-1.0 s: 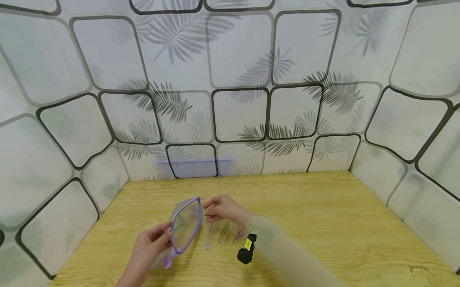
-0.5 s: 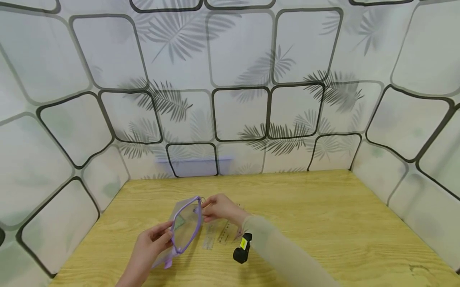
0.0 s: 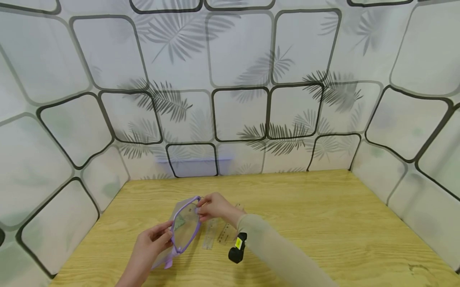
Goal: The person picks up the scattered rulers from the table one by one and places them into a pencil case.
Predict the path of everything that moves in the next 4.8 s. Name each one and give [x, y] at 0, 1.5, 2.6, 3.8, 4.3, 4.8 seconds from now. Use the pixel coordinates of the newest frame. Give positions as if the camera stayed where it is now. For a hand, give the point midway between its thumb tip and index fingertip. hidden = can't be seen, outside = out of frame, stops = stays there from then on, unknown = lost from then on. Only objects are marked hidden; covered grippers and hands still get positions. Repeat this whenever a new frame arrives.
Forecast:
clear plastic protractor: [190, 215] [185, 224] stops
right hand: [197, 209] [206, 204] [226, 205] [243, 216] [246, 220] [247, 225]

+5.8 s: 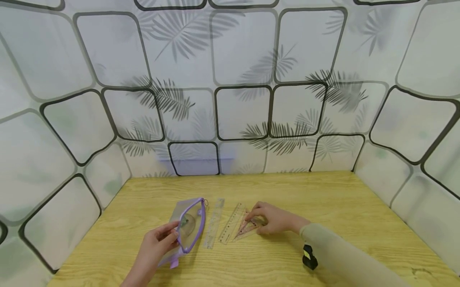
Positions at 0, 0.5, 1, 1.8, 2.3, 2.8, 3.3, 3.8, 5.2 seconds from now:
small set square with pink markings: [247, 227] [246, 226] [245, 227] [245, 227] [245, 224] [248, 226] [250, 225] [252, 225] [256, 226]

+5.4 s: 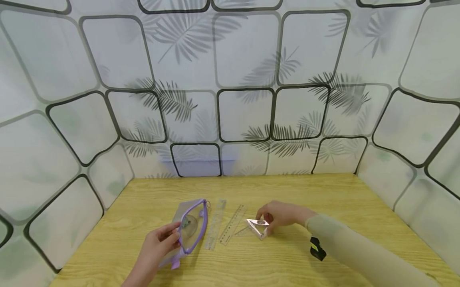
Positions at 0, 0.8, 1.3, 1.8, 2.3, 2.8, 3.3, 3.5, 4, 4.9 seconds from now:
small set square with pink markings: [259, 227] [259, 228] [254, 228] [244, 225] [227, 222] [216, 220] [206, 221] [202, 219] [199, 220] [195, 225]
right hand: [261, 227] [265, 226] [258, 227] [249, 223] [235, 218] [224, 217] [215, 215] [210, 214] stops

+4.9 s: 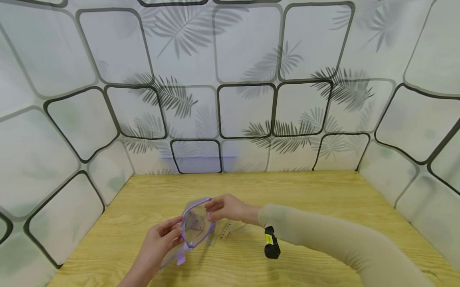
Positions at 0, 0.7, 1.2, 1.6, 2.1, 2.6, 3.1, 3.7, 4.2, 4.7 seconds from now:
right hand: [207, 212] [216, 209] [224, 208] [232, 209] [239, 209] [243, 209] [247, 214] [252, 221] stops

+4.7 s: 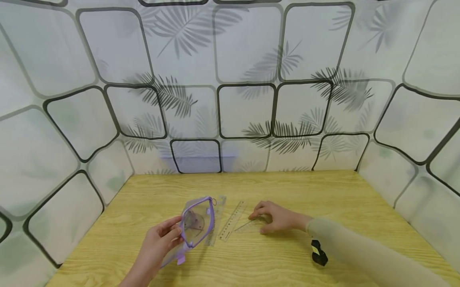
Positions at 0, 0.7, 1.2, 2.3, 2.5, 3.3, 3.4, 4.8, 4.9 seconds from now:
right hand: [253, 224] [254, 225] [256, 226] [261, 227] [261, 226] [264, 221] [264, 222] [260, 219] [259, 219]

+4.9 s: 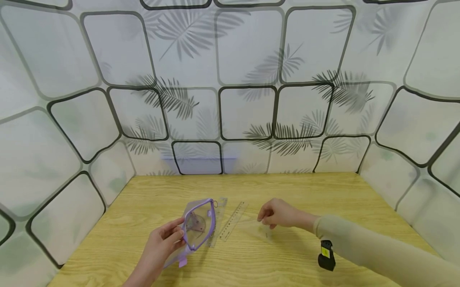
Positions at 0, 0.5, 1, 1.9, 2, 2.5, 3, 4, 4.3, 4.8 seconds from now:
long clear set square: [258, 228] [248, 224] [242, 223] [223, 217] [221, 217] [213, 217] [206, 219] [200, 221] stops
right hand: [260, 220] [253, 218] [245, 215] [228, 209] [226, 209] [218, 209] [210, 211] [204, 216] stops

